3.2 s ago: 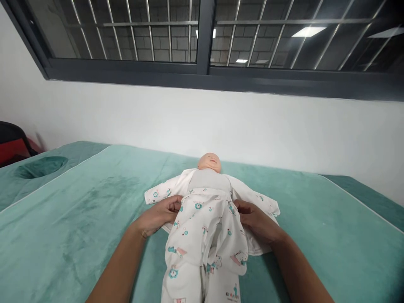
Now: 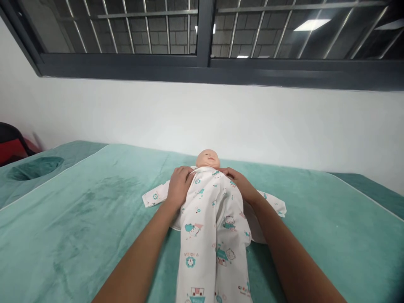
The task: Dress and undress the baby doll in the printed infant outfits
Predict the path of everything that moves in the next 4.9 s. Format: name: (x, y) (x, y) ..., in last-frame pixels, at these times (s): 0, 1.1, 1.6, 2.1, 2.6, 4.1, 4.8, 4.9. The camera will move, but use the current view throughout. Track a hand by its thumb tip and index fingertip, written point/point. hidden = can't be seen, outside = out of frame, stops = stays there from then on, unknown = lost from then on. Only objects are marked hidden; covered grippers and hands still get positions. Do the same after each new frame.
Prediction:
white printed baby pants: (212, 227) (214, 250) (212, 255) (211, 254) (210, 253) (213, 282) (210, 273) (209, 266)
left hand: (195, 172)/(196, 176) (185, 197)/(185, 201) (172, 207)/(169, 212) (180, 212)/(180, 211) (179, 211)/(180, 210) (171, 220)/(176, 227) (183, 222)/(181, 221) (187, 227)/(182, 225)
right hand: (222, 177)/(224, 180) (245, 209)/(243, 214) (262, 235)/(262, 244) outside outside outside (232, 196)/(227, 189) (214, 177)/(215, 175)

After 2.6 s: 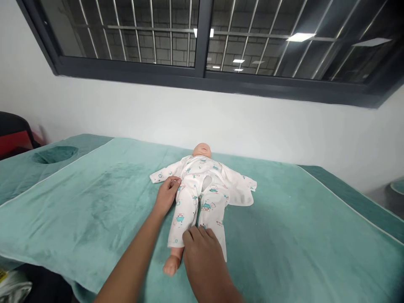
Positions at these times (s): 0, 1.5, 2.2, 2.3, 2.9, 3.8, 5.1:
white printed baby pants: (201, 205) (202, 212) (200, 214) (200, 212) (199, 206) stops
left hand: (181, 180)/(181, 182) (175, 185)/(179, 190) (183, 186)/(182, 186) (186, 189)/(183, 189) (177, 184)/(176, 190) (173, 182)/(175, 187) (184, 195)/(186, 195)
right hand: (188, 242)/(184, 244) (228, 284)/(219, 287) (216, 169)/(213, 167) (206, 160)/(206, 159) (199, 160)/(205, 158) (204, 157)/(201, 157) (219, 200)/(213, 201)

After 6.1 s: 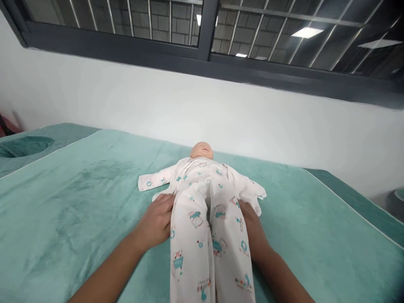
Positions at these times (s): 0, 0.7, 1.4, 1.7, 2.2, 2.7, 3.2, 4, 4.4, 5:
white printed baby pants: (209, 227) (202, 234) stops
white printed baby shirt: (241, 185) (237, 186) (214, 193) (208, 193) (202, 192) (209, 194) stops
left hand: (180, 216)/(183, 220) (160, 192)/(160, 196) (180, 175)/(182, 180) (194, 163)/(190, 162) (182, 162)/(184, 161) (205, 161)/(209, 160) (208, 157)/(205, 162) (208, 157)/(207, 158) (213, 155)/(207, 159) (205, 162)/(205, 156)
right hand: (228, 215)/(226, 218) (253, 205)/(251, 204) (232, 175)/(233, 185) (199, 160)/(203, 166) (192, 159)/(194, 161) (216, 154)/(219, 163) (216, 164)/(222, 171) (211, 158)/(208, 159) (208, 163)/(207, 163) (212, 161)/(209, 160)

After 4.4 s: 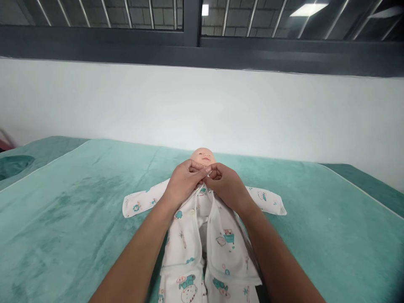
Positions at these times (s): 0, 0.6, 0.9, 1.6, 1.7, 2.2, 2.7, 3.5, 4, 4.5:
left hand: (211, 168)/(204, 173) (201, 176)/(202, 169) (202, 172)/(204, 171) (201, 174)/(204, 170) (201, 175)/(203, 175) (203, 195)/(199, 197) (205, 188)/(199, 194) (206, 188)/(201, 193) (207, 188)/(204, 193) (209, 194)/(207, 189)
right hand: (205, 178)/(205, 176) (211, 174)/(207, 172) (209, 178)/(206, 175) (210, 176)/(210, 176) (208, 179)/(213, 186) (214, 203)/(218, 210) (208, 192)/(207, 195) (209, 191)/(214, 198) (212, 191)/(210, 196) (205, 200)/(208, 195)

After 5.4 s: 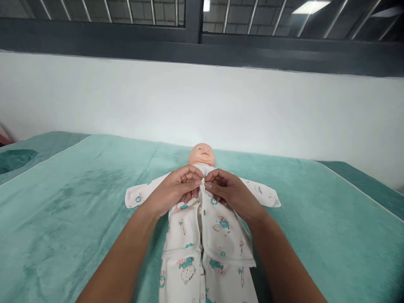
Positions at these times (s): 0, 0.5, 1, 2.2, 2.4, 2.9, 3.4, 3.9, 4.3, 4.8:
white printed baby shirt: (205, 209) (202, 201) (200, 199) (203, 206) stops
left hand: (203, 180)/(204, 180) (198, 203)/(194, 207) (200, 213)/(193, 216) (206, 203)/(201, 208) (209, 203)/(204, 206) (207, 206)/(206, 204) (209, 207)/(207, 205) (211, 211)/(206, 201) (207, 209)/(204, 203) (207, 203)/(208, 203)
right hand: (206, 183)/(208, 185) (200, 210)/(214, 214) (210, 220)/(211, 226) (208, 207)/(218, 223) (208, 208)/(211, 215) (210, 212)/(213, 212) (210, 213)/(210, 211) (204, 214)/(210, 211) (206, 213)/(212, 211) (208, 208)/(211, 211)

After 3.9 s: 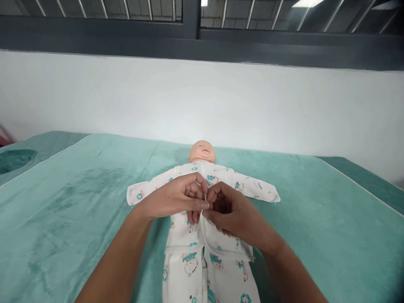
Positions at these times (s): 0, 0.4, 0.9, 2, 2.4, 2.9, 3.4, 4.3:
white printed baby shirt: (206, 203) (205, 202) (205, 202) (200, 223) (203, 203) (205, 198) (206, 199) (202, 202)
left hand: (212, 205)/(207, 196) (208, 204)/(204, 198) (207, 198)/(208, 198) (159, 277)/(166, 284) (135, 209)/(131, 192) (134, 186)/(132, 174) (121, 197)/(124, 188) (134, 191)/(137, 187)
right hand: (205, 209)/(211, 206) (206, 208)/(213, 205) (208, 203)/(211, 205) (217, 272)/(212, 277) (271, 201)/(280, 195) (259, 181)/(263, 174) (276, 188)/(274, 183) (218, 173)/(212, 169)

